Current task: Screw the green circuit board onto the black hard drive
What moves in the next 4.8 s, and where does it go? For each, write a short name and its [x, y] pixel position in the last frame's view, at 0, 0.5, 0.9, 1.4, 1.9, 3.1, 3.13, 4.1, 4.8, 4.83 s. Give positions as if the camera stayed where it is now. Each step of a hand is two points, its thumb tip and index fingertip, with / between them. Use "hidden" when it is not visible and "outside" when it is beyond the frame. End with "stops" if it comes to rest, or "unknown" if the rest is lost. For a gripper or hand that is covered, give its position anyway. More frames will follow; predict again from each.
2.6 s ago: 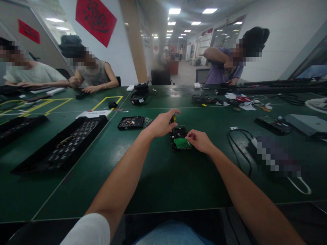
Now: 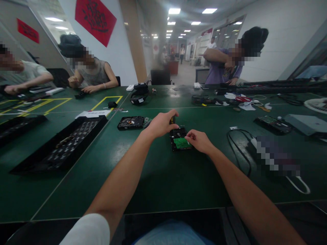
left hand: [178, 127]/[178, 117] [176, 126]/[180, 116] [176, 127]/[180, 115] [177, 127]/[177, 116] [177, 128]/[178, 117] [179, 116]/[182, 119] stops

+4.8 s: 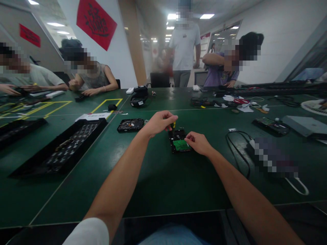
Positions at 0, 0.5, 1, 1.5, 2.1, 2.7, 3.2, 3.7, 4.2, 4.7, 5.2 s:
left hand: [178, 117]/[174, 121] [179, 119]/[173, 122] [177, 118]/[177, 121] [181, 121]/[178, 122] [176, 114]/[178, 121] [182, 120]/[171, 123] [181, 122]/[179, 125] [174, 117]/[177, 124] [179, 118]/[173, 123] [180, 119]/[172, 123] [180, 119]/[178, 125]

